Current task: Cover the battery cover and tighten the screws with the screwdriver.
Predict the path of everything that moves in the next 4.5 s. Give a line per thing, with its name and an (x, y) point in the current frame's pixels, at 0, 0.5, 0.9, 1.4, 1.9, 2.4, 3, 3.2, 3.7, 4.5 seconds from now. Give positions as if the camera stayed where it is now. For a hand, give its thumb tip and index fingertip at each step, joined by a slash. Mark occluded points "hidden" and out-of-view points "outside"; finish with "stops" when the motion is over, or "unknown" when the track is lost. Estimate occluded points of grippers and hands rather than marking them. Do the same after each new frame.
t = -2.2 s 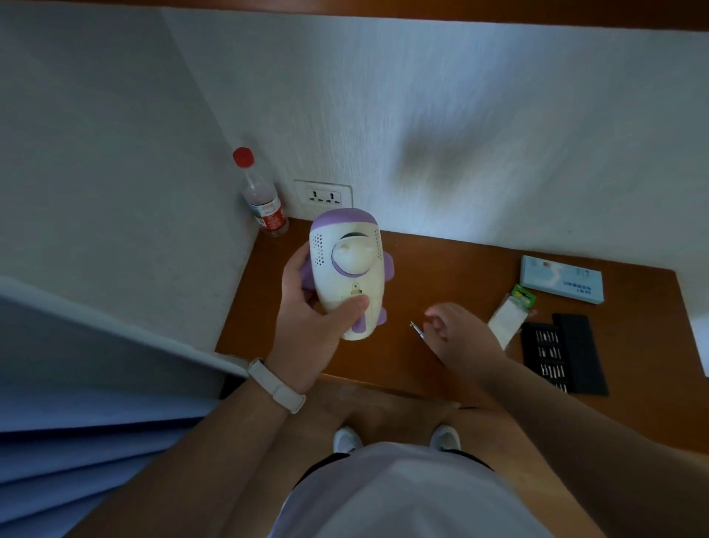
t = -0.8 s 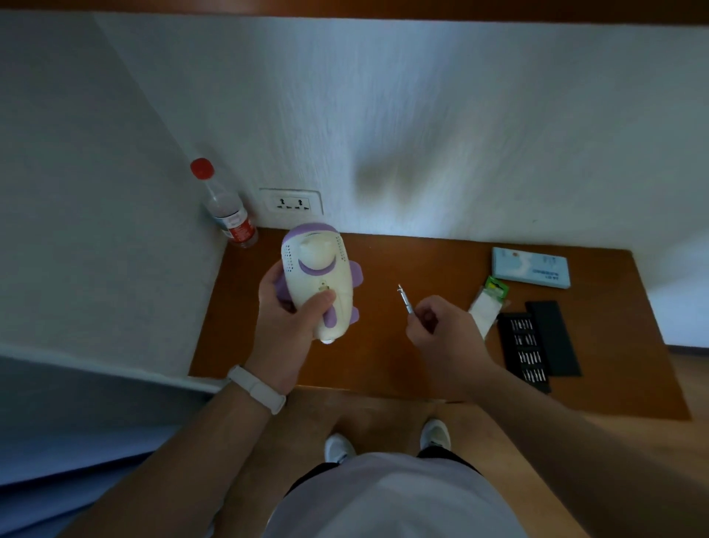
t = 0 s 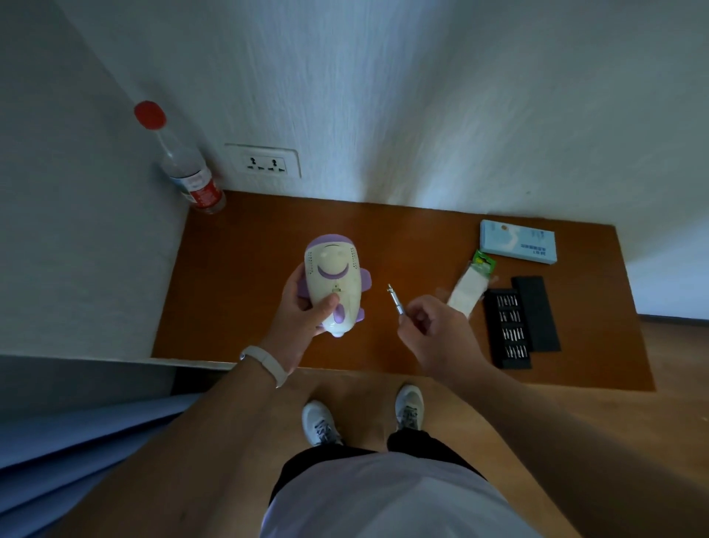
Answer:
silver precision screwdriver: (399, 306) (398, 295) (395, 298) (381, 306) (368, 315) (367, 313) (363, 292) (362, 289) stops
left hand: (340, 298)/(321, 264) (336, 296)/(317, 265) (333, 297)/(317, 267) (324, 304)/(308, 278) (355, 298)/(354, 294) (342, 297)/(342, 298) (323, 289)/(321, 284) (322, 286)/(321, 281) (331, 283)/(326, 277) (333, 287)/(329, 284)
right hand: (398, 318)/(401, 322) (398, 309)/(400, 314) (395, 311)/(398, 316) (380, 320)/(384, 324) (363, 326)/(369, 329) (364, 328)/(369, 331) (360, 303)/(367, 307) (358, 302)/(366, 306) (356, 301)/(367, 306) (354, 297)/(363, 299)

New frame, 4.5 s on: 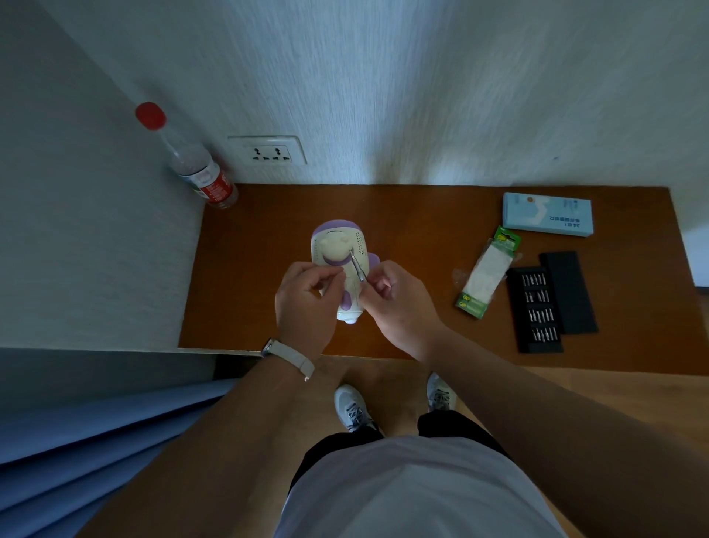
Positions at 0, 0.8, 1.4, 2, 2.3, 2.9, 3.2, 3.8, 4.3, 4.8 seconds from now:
white and purple toy airplane: (342, 266) (342, 266) (342, 266) (342, 266) (342, 266) (342, 266) (342, 266) (344, 268) (345, 268) (325, 258)
left hand: (337, 275)/(334, 272) (335, 273)/(330, 271) (335, 278)/(329, 274) (336, 279)/(328, 269) (341, 285)/(333, 271) (339, 283)/(334, 270) (339, 282)/(329, 265) (340, 279)/(315, 262) (354, 287)/(322, 247) (335, 280)/(300, 235)

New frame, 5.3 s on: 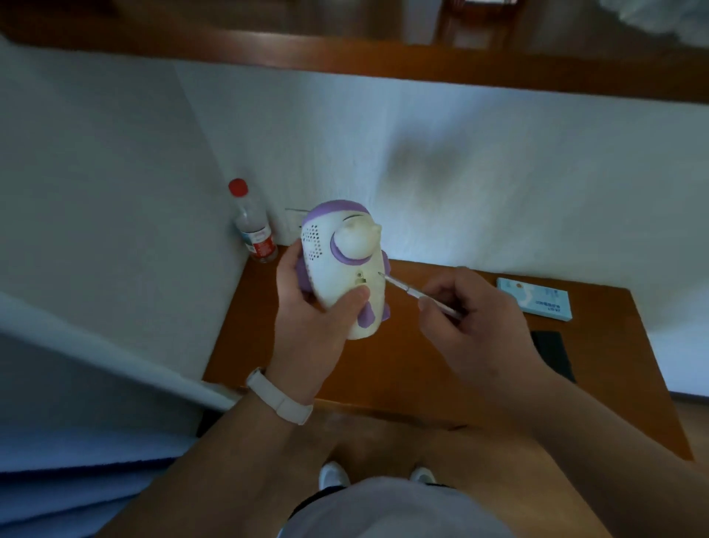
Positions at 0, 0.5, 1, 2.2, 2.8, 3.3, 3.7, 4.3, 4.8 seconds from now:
white and purple toy airplane: (343, 267) (377, 265) (423, 238) (444, 225) (441, 229) (446, 219) (447, 211) (450, 206) (455, 201)
silver precision screwdriver: (424, 298) (510, 306) (605, 270) (599, 261) (597, 266) (597, 265) (586, 257) (581, 247) (583, 237)
left hand: (362, 289)/(310, 238) (421, 293)/(315, 227) (475, 271)/(350, 194) (491, 257)/(382, 182) (489, 262)/(381, 187) (500, 266)/(376, 179) (498, 258)/(379, 172) (502, 251)/(388, 171) (509, 244)/(397, 168)
right hand: (418, 302)/(421, 308) (510, 311)/(495, 308) (625, 276)/(592, 269) (611, 264)/(583, 261) (610, 268)/(582, 267) (607, 266)/(575, 273) (573, 268)/(583, 258) (570, 256)/(581, 251) (569, 250)/(589, 240)

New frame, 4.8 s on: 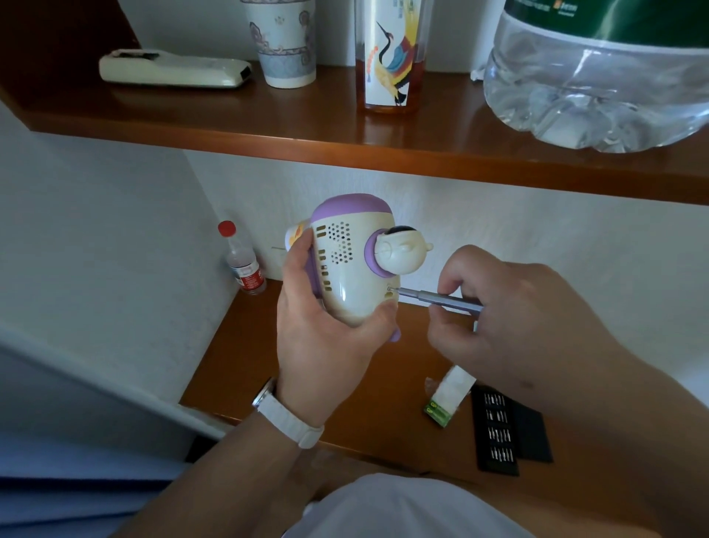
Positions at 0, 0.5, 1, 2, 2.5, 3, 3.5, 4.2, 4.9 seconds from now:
white and purple toy airplane: (353, 261) (357, 261) (358, 266) (359, 274) (363, 285) (365, 291) (367, 301) stops
silver precision screwdriver: (444, 300) (446, 299) (449, 305) (442, 312) (447, 321) (446, 328) (448, 339) (439, 340) (439, 341)
left hand: (396, 300)/(311, 230) (397, 298)/(312, 231) (398, 305)/(313, 236) (398, 312)/(317, 245) (401, 321)/(324, 256) (402, 328)/(326, 262) (404, 339)/(328, 268) (398, 343)/(328, 272) (398, 340)/(330, 270)
right hand: (432, 309)/(450, 302) (434, 304)/(459, 313) (432, 298)/(458, 320) (434, 320)/(459, 329) (437, 324)/(465, 336) (440, 332)/(470, 350) (441, 339)/(470, 354) (418, 337)/(444, 348) (426, 340)/(450, 351)

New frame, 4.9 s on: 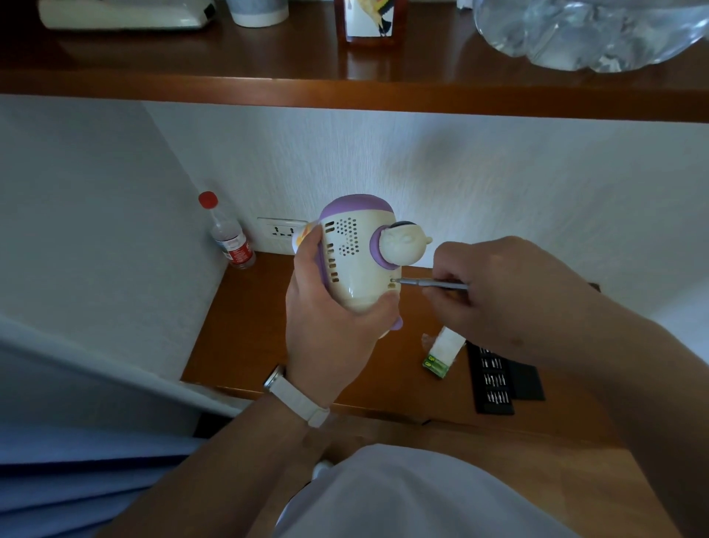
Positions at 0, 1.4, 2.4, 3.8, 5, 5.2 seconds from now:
white and purple toy airplane: (359, 256) (377, 254) (392, 262) (377, 272) (349, 281) (349, 280)
silver precision screwdriver: (440, 284) (457, 278) (478, 293) (458, 304) (416, 304) (413, 301)
left hand: (398, 288)/(322, 225) (415, 288)/(344, 224) (433, 299)/(353, 230) (418, 307)/(338, 239) (384, 312)/(323, 255) (379, 314)/(331, 257)
right hand: (426, 284)/(451, 294) (450, 283)/(471, 287) (473, 299)/(492, 305) (445, 301)/(474, 313) (398, 303)/(416, 304) (396, 292)/(417, 303)

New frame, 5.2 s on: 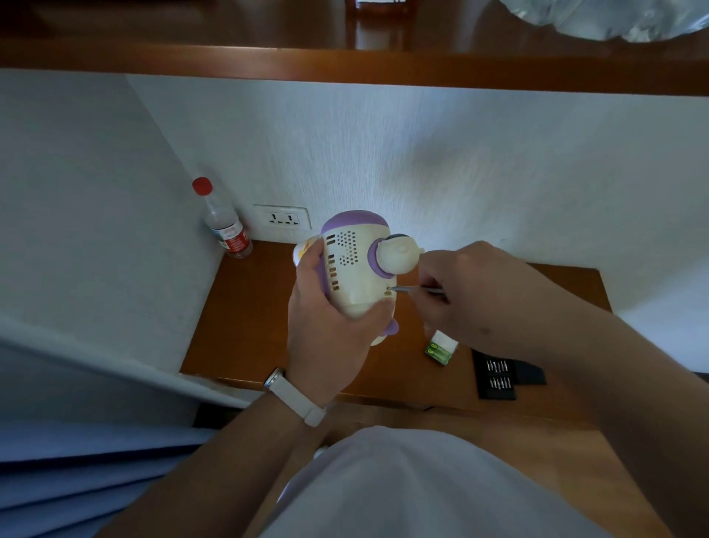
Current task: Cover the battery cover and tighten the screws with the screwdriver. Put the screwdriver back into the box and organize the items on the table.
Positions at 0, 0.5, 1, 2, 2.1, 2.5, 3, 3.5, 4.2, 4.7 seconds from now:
white and purple toy airplane: (357, 268) (353, 265) (344, 263) (332, 310) (333, 311) (332, 310) (333, 309) (334, 302) stops
silver precision screwdriver: (425, 289) (408, 284) (400, 282) (378, 333) (373, 334) (353, 328) (359, 326) (371, 329) (401, 352) (478, 383)
left hand: (388, 303)/(338, 245) (384, 296)/(340, 242) (375, 287)/(320, 230) (339, 317)/(321, 295) (338, 321)/(322, 297) (331, 322)/(325, 298) (324, 316)/(314, 295) (345, 308)/(345, 303) (389, 295)/(396, 298) (447, 333)/(449, 337)
right hand: (409, 280)/(429, 292) (397, 273)/(422, 290) (387, 272)/(409, 292) (371, 325)/(376, 337) (366, 326)/(372, 338) (347, 317)/(354, 327) (351, 316)/(357, 325) (363, 326)/(372, 337) (394, 341)/(405, 355) (476, 371)/(489, 389)

